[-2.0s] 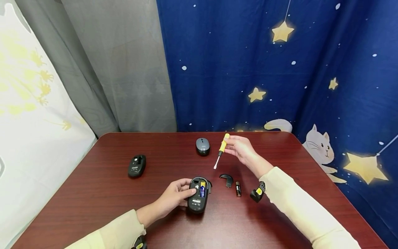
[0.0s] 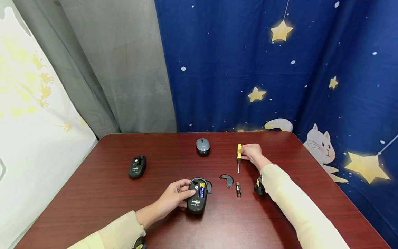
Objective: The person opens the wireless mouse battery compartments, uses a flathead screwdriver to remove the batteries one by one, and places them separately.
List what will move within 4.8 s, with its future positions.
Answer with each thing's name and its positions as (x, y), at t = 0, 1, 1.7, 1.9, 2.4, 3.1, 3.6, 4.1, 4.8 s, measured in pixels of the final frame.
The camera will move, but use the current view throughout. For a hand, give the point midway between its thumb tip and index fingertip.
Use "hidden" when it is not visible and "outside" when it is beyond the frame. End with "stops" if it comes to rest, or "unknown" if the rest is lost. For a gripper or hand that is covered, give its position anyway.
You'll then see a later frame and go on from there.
blue and yellow AA battery: (201, 190) hidden (202, 189) (202, 189) (203, 190) (204, 191) (204, 193) (204, 193) (214, 169)
right hand: (236, 150) (237, 152) (238, 147) (233, 147) (211, 166) (200, 187) (200, 190) (200, 189) (210, 164)

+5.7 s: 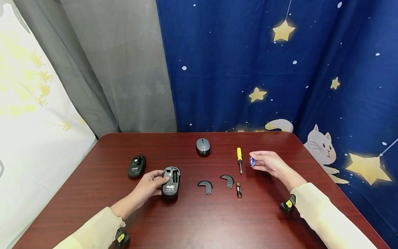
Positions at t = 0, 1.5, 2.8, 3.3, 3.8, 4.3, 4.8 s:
black wireless mouse: (171, 182) (180, 185) stops
left hand: (165, 177) (175, 180) (173, 181) (170, 178) (174, 158) (185, 149) (188, 148)
right hand: (248, 156) (252, 165) (252, 166) (253, 164) (244, 147) (215, 145) (205, 150)

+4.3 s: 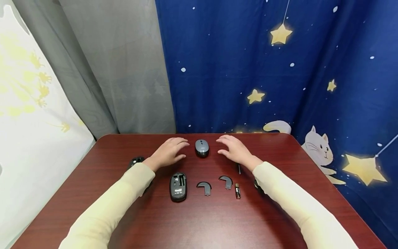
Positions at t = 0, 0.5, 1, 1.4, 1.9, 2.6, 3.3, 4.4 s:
left hand: (183, 150) (187, 149) (190, 150) (191, 151) (193, 151) (193, 149) (193, 145) (194, 142)
right hand: (214, 146) (204, 151) (202, 151) (201, 151) (201, 152) (200, 150) (200, 146) (200, 142)

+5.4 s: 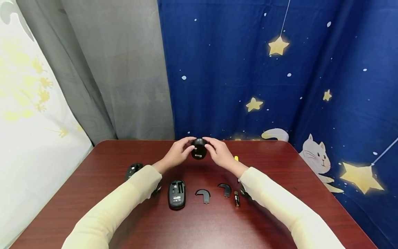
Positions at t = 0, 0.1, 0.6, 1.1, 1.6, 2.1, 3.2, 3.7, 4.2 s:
gray-topped wireless mouse with black underside: (199, 149) (199, 150) (201, 159) (202, 171) (203, 180) (203, 183) stops
black curved battery cover: (200, 141) (200, 142) (202, 148) (203, 158) (204, 166) (204, 168) stops
left hand: (192, 143) (192, 144) (193, 152) (194, 162) (196, 176) (197, 182) stops
right hand: (200, 142) (201, 143) (203, 149) (204, 160) (204, 167) (204, 170) (200, 174) (200, 171) (202, 169)

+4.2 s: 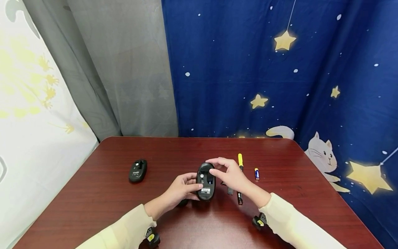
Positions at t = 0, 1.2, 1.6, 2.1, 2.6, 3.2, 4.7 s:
black curved battery cover: (207, 167) (213, 159) (212, 163) stops
right hand: (205, 166) (211, 159) (210, 163) (209, 164) (209, 165) (210, 163) (238, 157)

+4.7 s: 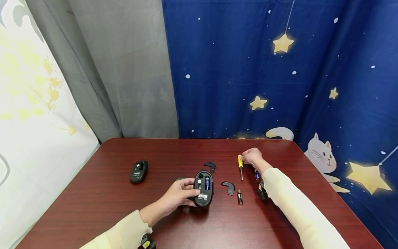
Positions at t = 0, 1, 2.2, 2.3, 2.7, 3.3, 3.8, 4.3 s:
yellow-handled flathead screwdriver: (241, 166) (240, 165) (232, 152) (231, 152) (225, 154) (218, 161) (212, 172) (215, 165)
right hand: (238, 158) (236, 160) (234, 141) (232, 141) (226, 142) (216, 154) (207, 173) (211, 157)

